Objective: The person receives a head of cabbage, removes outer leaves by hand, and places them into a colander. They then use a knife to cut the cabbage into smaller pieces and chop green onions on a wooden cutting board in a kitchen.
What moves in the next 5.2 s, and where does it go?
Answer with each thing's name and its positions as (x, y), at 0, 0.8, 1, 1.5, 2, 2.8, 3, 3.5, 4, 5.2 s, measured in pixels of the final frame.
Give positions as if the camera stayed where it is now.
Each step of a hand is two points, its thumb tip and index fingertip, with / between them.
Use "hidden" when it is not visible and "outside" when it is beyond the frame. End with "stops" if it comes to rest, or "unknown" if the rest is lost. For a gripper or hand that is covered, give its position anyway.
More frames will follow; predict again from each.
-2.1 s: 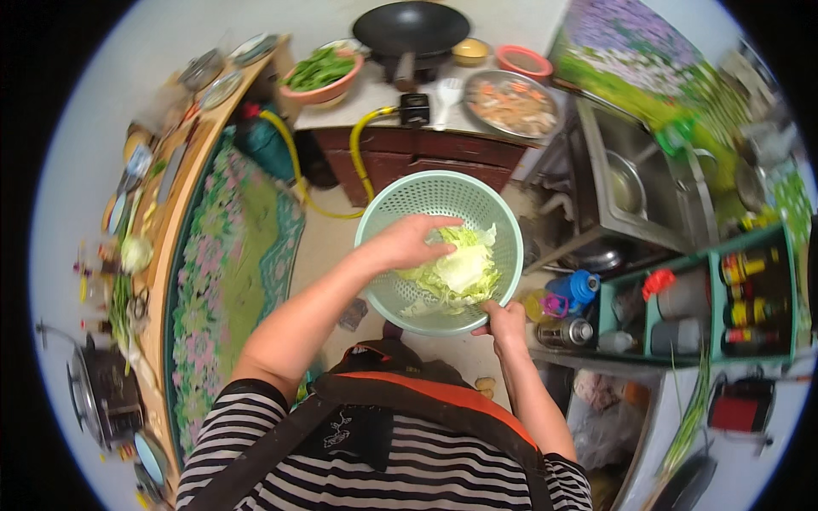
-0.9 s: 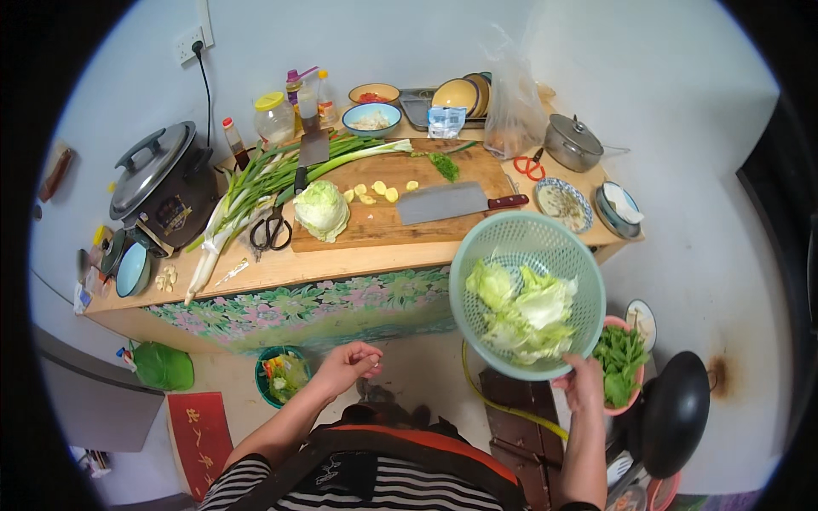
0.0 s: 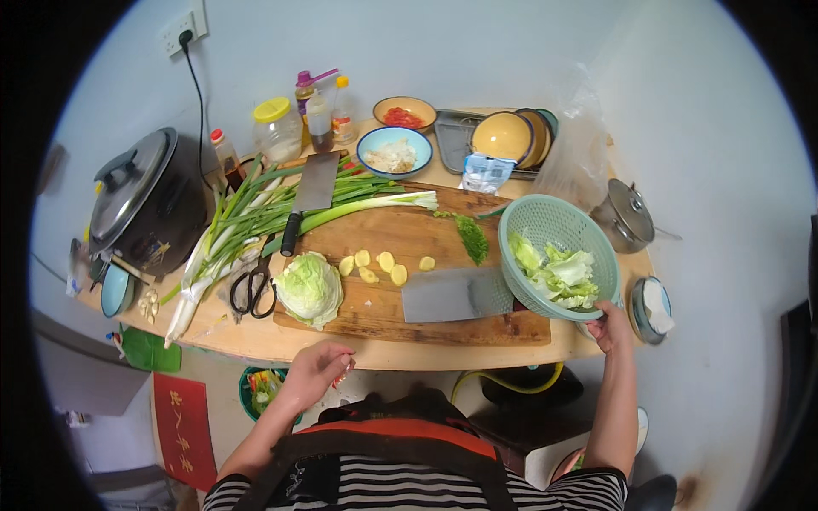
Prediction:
green plastic colander: (559, 257) (538, 233) stops
head of cabbage: (308, 289) (308, 289) (308, 289) (309, 300) (330, 283) (305, 286) (307, 290) (335, 309) (344, 263) (374, 265)
cabbage leaf: hidden hidden hidden hidden hidden (386, 258) (394, 248) (474, 232) (570, 227) hidden
left hand: (345, 358)/(349, 354) (282, 316)/(283, 320) (285, 305)/(294, 309) (298, 309)/(278, 284) (334, 309)/(281, 252) (263, 286)/(299, 263) (258, 288)/(304, 265) (310, 307)/(340, 262) (304, 258)/(338, 242) (366, 272)/(362, 251)
right hand: (599, 302)/(591, 303) (480, 282)/(470, 264) (336, 256)/(336, 244) (351, 323)/(336, 274) (366, 290)/(349, 246) (402, 238)/(387, 232) (428, 224)/(414, 213) (516, 179)/(511, 162) (609, 214)/(616, 201) (415, 257)/(415, 220)

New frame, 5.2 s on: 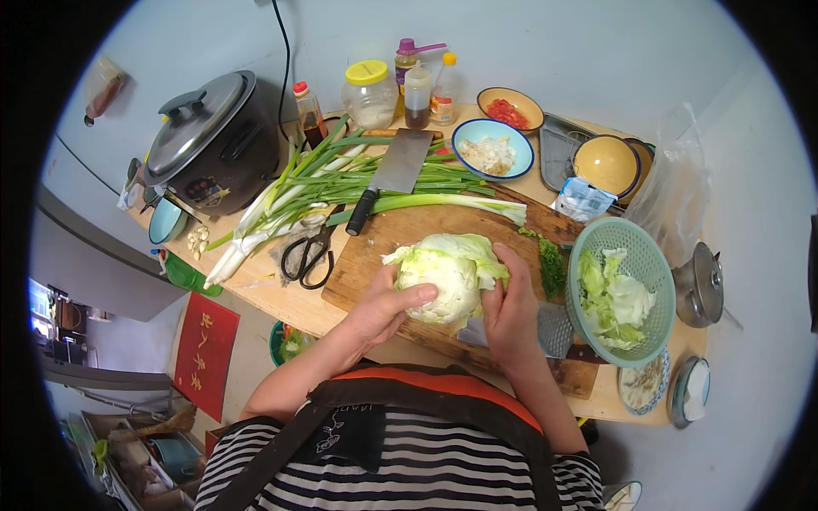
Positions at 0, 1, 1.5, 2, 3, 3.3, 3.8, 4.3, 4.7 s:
head of cabbage: (442, 278) (378, 246) (479, 275) (465, 275) (430, 268) (451, 295) (458, 284) (463, 287) (464, 293)
cabbage leaf: hidden hidden hidden (522, 273) (546, 292) (587, 288) (610, 287) hidden hidden
left hand: (432, 289)/(434, 256) (324, 236)/(389, 224) (468, 288)/(451, 228) (440, 273)/(460, 257) (398, 238)/(471, 253) (406, 257)/(468, 263) (438, 276)/(456, 252) (457, 289)/(459, 243) (455, 294)/(464, 246)
right hand: (488, 285)/(500, 246) (612, 288)/(625, 258) (489, 294)/(514, 239) (517, 286)/(527, 252) (566, 294)/(569, 274) (605, 290)/(620, 279) (602, 298)/(639, 267) (483, 308)/(495, 260) (514, 294)/(518, 268)

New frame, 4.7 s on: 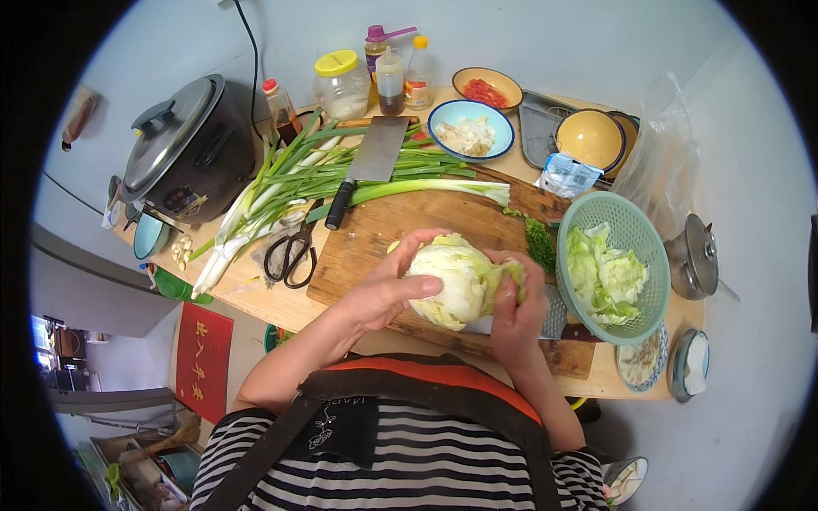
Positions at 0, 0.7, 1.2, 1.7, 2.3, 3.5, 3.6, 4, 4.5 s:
head of cabbage: (449, 281) (417, 265) (416, 259) (451, 303) (470, 279) (474, 257) (473, 255) (457, 260) (454, 268)
cabbage leaf: (506, 280) (508, 283) (530, 288) (634, 261) hidden hidden hidden hidden hidden
left hand: (438, 283)/(446, 232) (361, 242)/(429, 238) (366, 232)/(433, 234) (412, 261)/(457, 262) (453, 251)/(469, 246) (464, 303)/(466, 214) (467, 301)/(464, 212) (468, 277)/(452, 214) (462, 284)/(446, 226)
right hand: (501, 278)/(503, 251) (509, 275)/(512, 261) (541, 280)/(545, 267) (653, 265)/(663, 259) (484, 291)/(500, 237) (496, 285)/(507, 235) (491, 279)/(499, 231) (484, 280)/(491, 238) (491, 273)/(499, 238)

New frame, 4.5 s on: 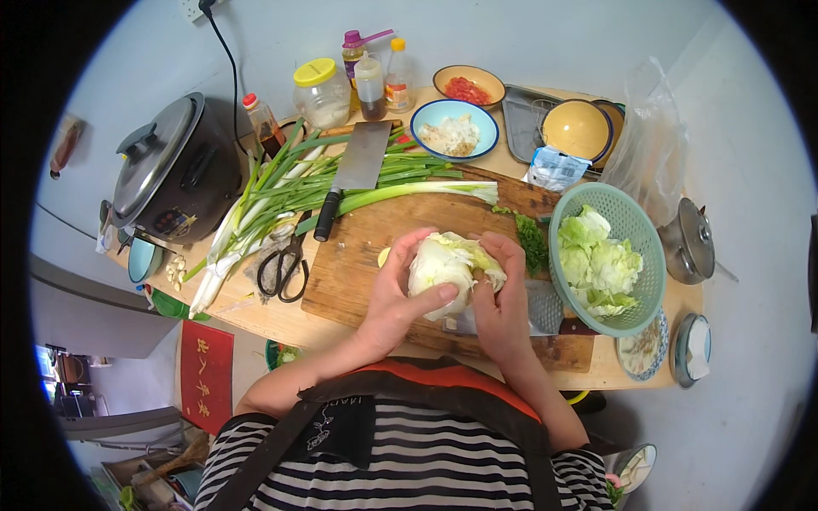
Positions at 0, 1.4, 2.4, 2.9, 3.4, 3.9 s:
cabbage leaf: (483, 259) (500, 271) (612, 265) hidden hidden hidden
cabbage leaf: hidden hidden hidden (500, 269) (496, 304) (546, 266)
left hand: (452, 290)/(432, 232) (433, 292)/(435, 238) (431, 270)/(443, 242) (463, 321)/(452, 244) (473, 309)/(458, 226) (438, 302)/(451, 247)
right hand: (481, 276)/(487, 239) (482, 278)/(485, 247) (610, 278)/(636, 240) (486, 281)/(489, 240) (488, 288)/(502, 256) (510, 270)/(524, 239)

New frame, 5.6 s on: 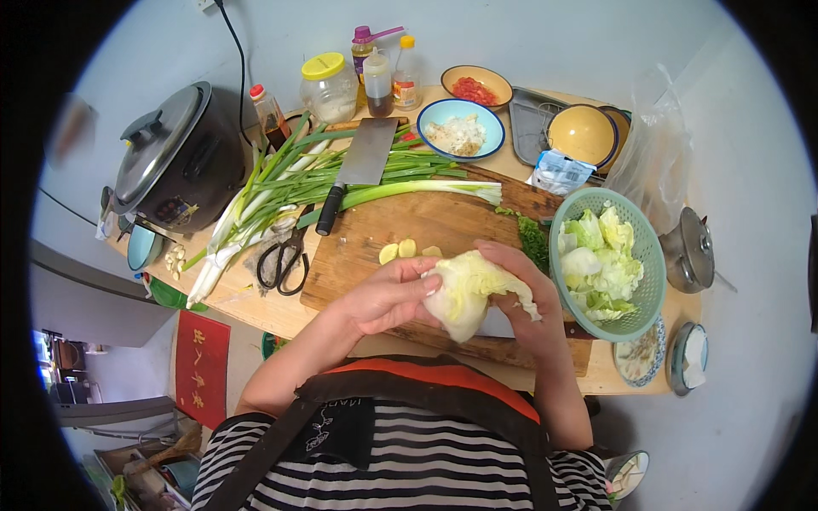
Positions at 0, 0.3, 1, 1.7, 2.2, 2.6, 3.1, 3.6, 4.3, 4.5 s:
head of cabbage: (463, 293) (464, 284) (469, 305) (456, 273) (445, 255) (416, 248) (348, 284) (349, 293) stops
cleaver with reddish-brown handle: (498, 324) (498, 324) (498, 324) (498, 324) (498, 324) (498, 324) (498, 324) (462, 329) (293, 303) (293, 300)
cabbage leaf: (511, 285) (498, 301) (602, 272) hidden hidden hidden hidden hidden hidden hidden
left hand: (432, 273)/(458, 265) (466, 305)/(469, 258) (466, 352)/(485, 248) (463, 309)/(456, 244) (457, 288)/(444, 226) (394, 246)/(426, 230) (336, 282)/(347, 268) (355, 299)/(344, 281) stops
right hand: (488, 293)/(488, 251) (484, 306)/(485, 260) (593, 268)/(604, 247) (473, 288)/(480, 260) (513, 290)/(536, 283) (588, 298)/(598, 279) (569, 355)/(572, 326) (564, 363)/(556, 336) (454, 350)/(466, 339) (445, 347)/(461, 338)

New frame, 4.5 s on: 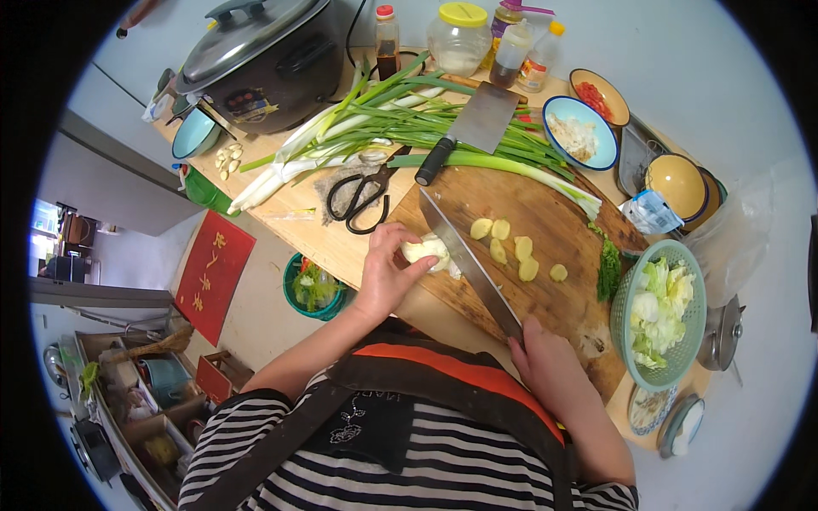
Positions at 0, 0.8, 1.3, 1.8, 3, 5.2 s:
head of cabbage: (427, 253) (424, 256) (424, 256) (424, 256) (427, 238) (533, 263)
cleaver with reddish-brown handle: (474, 271) (596, 323) (603, 336) (587, 328) (587, 367) (590, 347)
cabbage stem piece: hidden (455, 228) (459, 227) (268, 233) hidden hidden
left hand: (432, 263)/(418, 244) (440, 232)/(419, 217) (454, 233)/(464, 209) (272, 233)/(262, 226) (443, 215)/(443, 220) (534, 296)/(537, 239)
right hand: (511, 342)/(528, 339) (571, 386)/(587, 378) (568, 394)/(582, 390) (572, 391)/(587, 385) (569, 412)/(582, 407) (543, 284)/(553, 252)

